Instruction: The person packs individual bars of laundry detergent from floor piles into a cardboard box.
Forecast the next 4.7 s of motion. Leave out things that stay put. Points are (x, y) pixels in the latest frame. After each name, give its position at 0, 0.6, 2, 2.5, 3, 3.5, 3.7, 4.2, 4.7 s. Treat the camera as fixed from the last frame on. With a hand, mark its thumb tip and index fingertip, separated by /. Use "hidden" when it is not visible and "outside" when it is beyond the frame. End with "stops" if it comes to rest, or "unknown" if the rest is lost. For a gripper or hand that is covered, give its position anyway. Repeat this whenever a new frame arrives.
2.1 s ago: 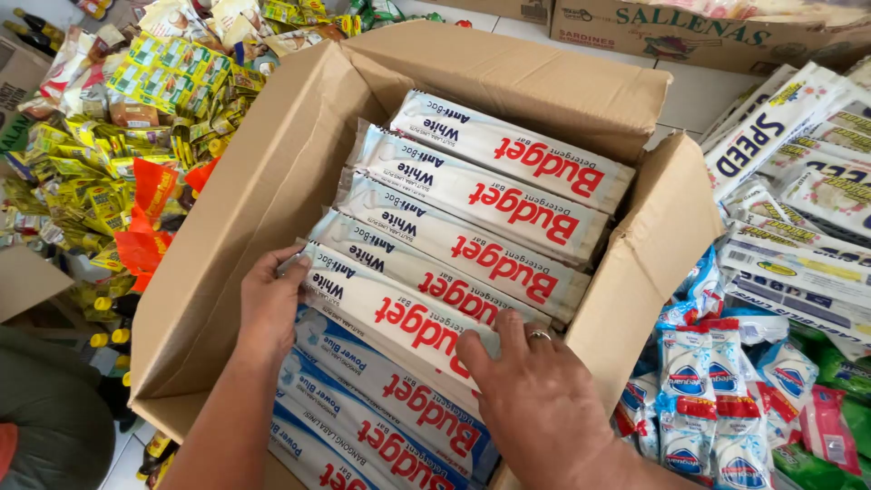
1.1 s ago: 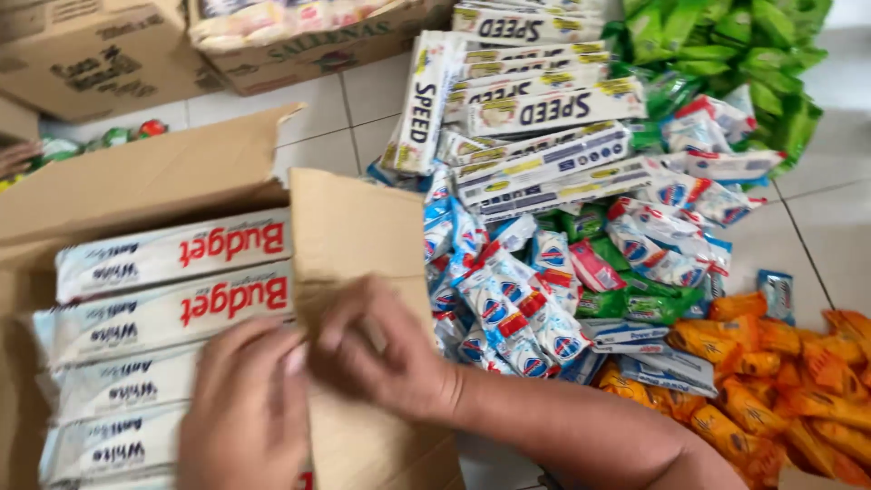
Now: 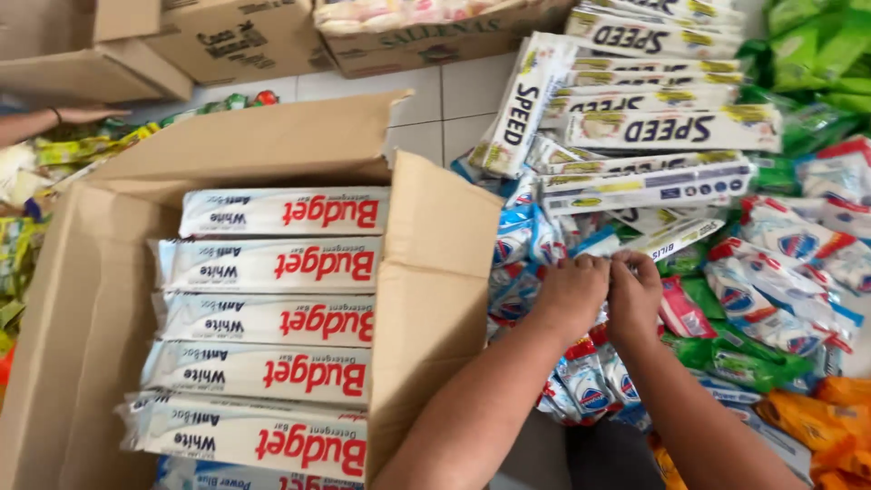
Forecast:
white Speed detergent bar: (653, 246) (563, 293) (564, 285) (569, 264) (582, 259) (550, 271) stops
white Speed detergent bar: (646, 186) (646, 186) (630, 261) (620, 298) (615, 290) (593, 298) (594, 306) (589, 301) (592, 297)
left hand: (589, 283)/(597, 259) (552, 327)/(534, 302) (532, 293)/(524, 268) (555, 339)/(556, 293) (553, 334)/(554, 271) (543, 350)/(533, 299) (560, 374)/(539, 318) (555, 343)/(537, 314) (560, 380)/(547, 311)
right hand: (610, 262)/(615, 257) (570, 274)/(579, 263) (617, 278)/(610, 265) (591, 329)/(593, 315) (597, 322)/(597, 305) (596, 326)/(600, 302) (626, 302)/(632, 280) (624, 276)/(645, 260) (609, 274)/(630, 254)

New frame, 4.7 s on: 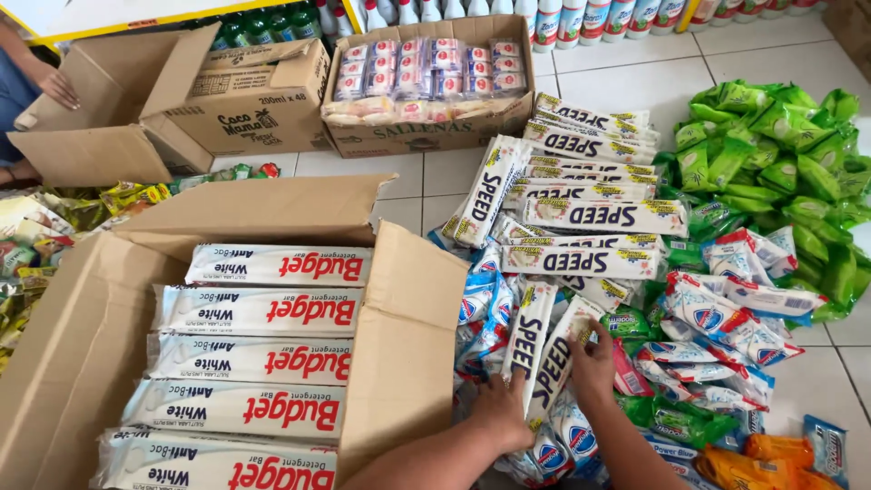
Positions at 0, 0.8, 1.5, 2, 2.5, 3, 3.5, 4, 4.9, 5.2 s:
white Speed detergent bar: (528, 333) (528, 333) (528, 333) (528, 333) (528, 333) (529, 324) (539, 346) (554, 371) (277, 316) (260, 312)
white Speed detergent bar: (558, 361) (572, 358) (231, 257) (267, 250) (266, 263) stops
left hand: (527, 432)/(517, 366) (550, 464)/(538, 427) (144, 260)/(126, 252) (200, 254)/(184, 237) (370, 266)/(366, 250) (510, 384)/(506, 357) (535, 400)/(509, 363) (554, 386)/(545, 378) (140, 355)/(135, 343) (134, 339)/(127, 336)
right hand: (571, 335)/(589, 319) (597, 297)/(587, 287) (322, 272)/(325, 222) (343, 260)/(341, 254) (368, 265)/(360, 243) (525, 310)/(555, 294) (534, 309)/(568, 310) (539, 290)/(530, 307) (387, 305)/(401, 285) (349, 329)/(360, 294)

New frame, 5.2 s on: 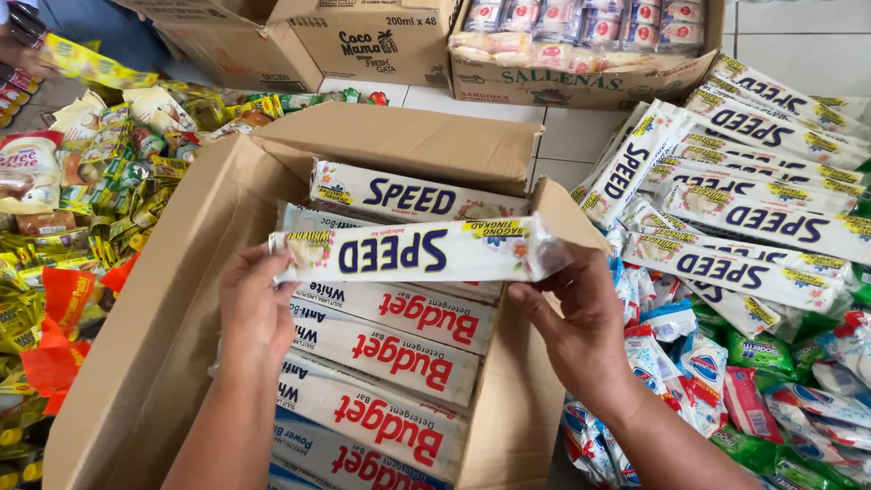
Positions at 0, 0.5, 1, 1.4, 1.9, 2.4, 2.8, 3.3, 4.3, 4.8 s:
white Speed detergent bar: (408, 252) (349, 294) (291, 242) (342, 250) (366, 243) (387, 250) stops
white Speed detergent bar: (732, 272) (732, 272) (732, 272) (732, 272) (732, 272) (732, 272) (732, 272) (730, 271) (703, 297) (676, 274)
left hand: (280, 251)/(272, 246) (381, 362)/(381, 300) (226, 226)/(177, 198) (254, 237)/(246, 232) (295, 229)/(282, 228) (385, 207)/(389, 170) (634, 252)/(632, 240) (623, 303)/(622, 298) (640, 291)/(633, 278) (688, 250)/(679, 227)
right hand: (514, 296)/(537, 260) (413, 315)/(448, 261) (402, 334)/(400, 248) (415, 290)/(395, 225) (436, 270)/(419, 231) (432, 239)/(428, 203) (610, 235)/(632, 227) (685, 269)/(679, 269) (678, 312)/(676, 304) (670, 342)/(656, 319)

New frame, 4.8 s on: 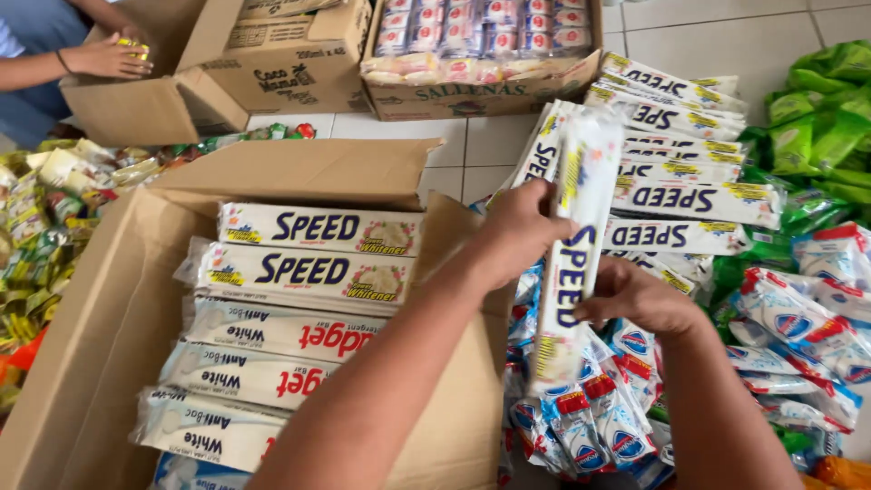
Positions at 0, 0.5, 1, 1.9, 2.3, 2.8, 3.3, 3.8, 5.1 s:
white Speed detergent bar: (574, 252) (339, 291) (279, 322) (263, 324) (281, 341) stops
white Speed detergent bar: (542, 152) (542, 152) (542, 152) (542, 152) (542, 152) (542, 152) (548, 175) (556, 264) (270, 348)
left hand: (573, 228)/(565, 207) (216, 278)/(181, 246) (185, 317)/(186, 315) (216, 306)/(200, 268) (482, 261)/(491, 239) (518, 290)/(520, 279) (528, 277)/(529, 258) (540, 275)/(528, 266) (119, 350)/(126, 338)
right hand: (581, 317)/(568, 298) (440, 388)/(415, 285) (344, 360)/(310, 314) (321, 357)/(319, 337) (447, 274)/(476, 236) (535, 222)/(546, 205) (543, 229)/(555, 229) (552, 316)/(537, 303) (375, 366)/(358, 346)

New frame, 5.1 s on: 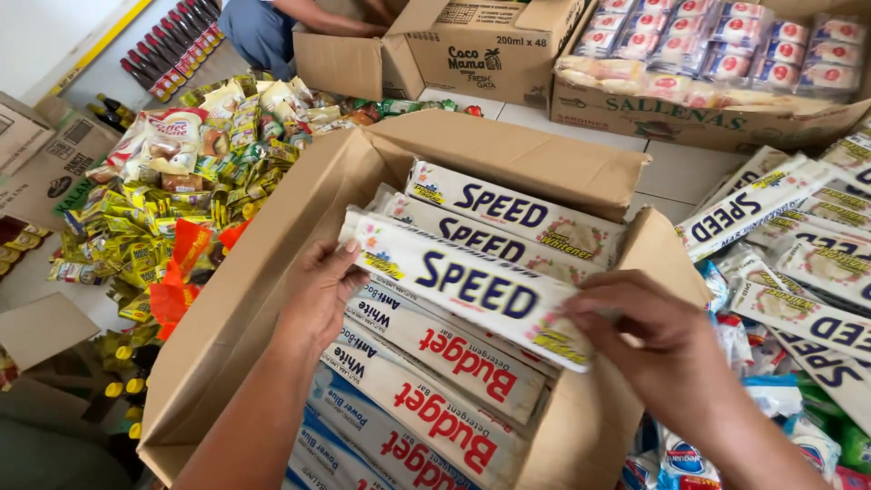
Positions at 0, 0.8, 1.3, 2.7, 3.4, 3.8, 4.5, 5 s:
white Speed detergent bar: (470, 286) (443, 333) (440, 360) (368, 330) stops
white Speed detergent bar: (817, 324) (817, 324) (817, 324) (817, 324) (835, 343) (834, 356) (756, 362) (685, 405)
left hand: (354, 247)/(354, 241) (354, 286)/(351, 289) (359, 298)/(351, 298) (647, 303)/(662, 286) (711, 356)/(703, 337) (718, 345)/(699, 321) (816, 317)/(794, 337) (724, 261)/(709, 269)
right hand: (587, 330)/(577, 307) (512, 393)/(512, 331) (509, 393)/(504, 360) (648, 308)/(662, 297) (749, 327)/(746, 321) (772, 339)/(764, 338) (708, 434)/(703, 396) outside

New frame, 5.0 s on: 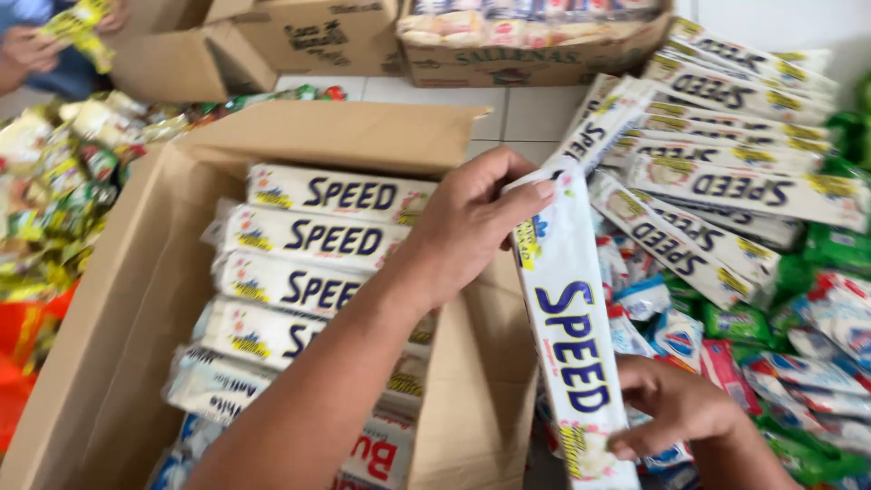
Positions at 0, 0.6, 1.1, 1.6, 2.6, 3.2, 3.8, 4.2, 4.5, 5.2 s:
white Speed detergent bar: (572, 333) (346, 373) (276, 363) (293, 364) (318, 352) stops
white Speed detergent bar: (678, 240) (678, 240) (678, 240) (678, 240) (678, 240) (674, 254) (622, 274) (618, 319) (632, 365) (643, 383)
left hand: (550, 190)/(546, 200) (176, 335)/(187, 340) (178, 330)/(192, 337) (197, 331)/(200, 338) (585, 302)/(604, 276) (623, 305)/(616, 306) (620, 292)/(623, 318) (617, 309)/(615, 309) (639, 353)/(635, 336) outside
right hand: (623, 460)/(579, 421) (544, 434)/(518, 353) (365, 425)/(333, 365) (393, 429)/(365, 379) (590, 249)/(587, 247) (715, 298)/(769, 302) (664, 341)/(662, 344) (648, 345)/(616, 336) (650, 312)/(621, 319) (707, 318)/(684, 283)

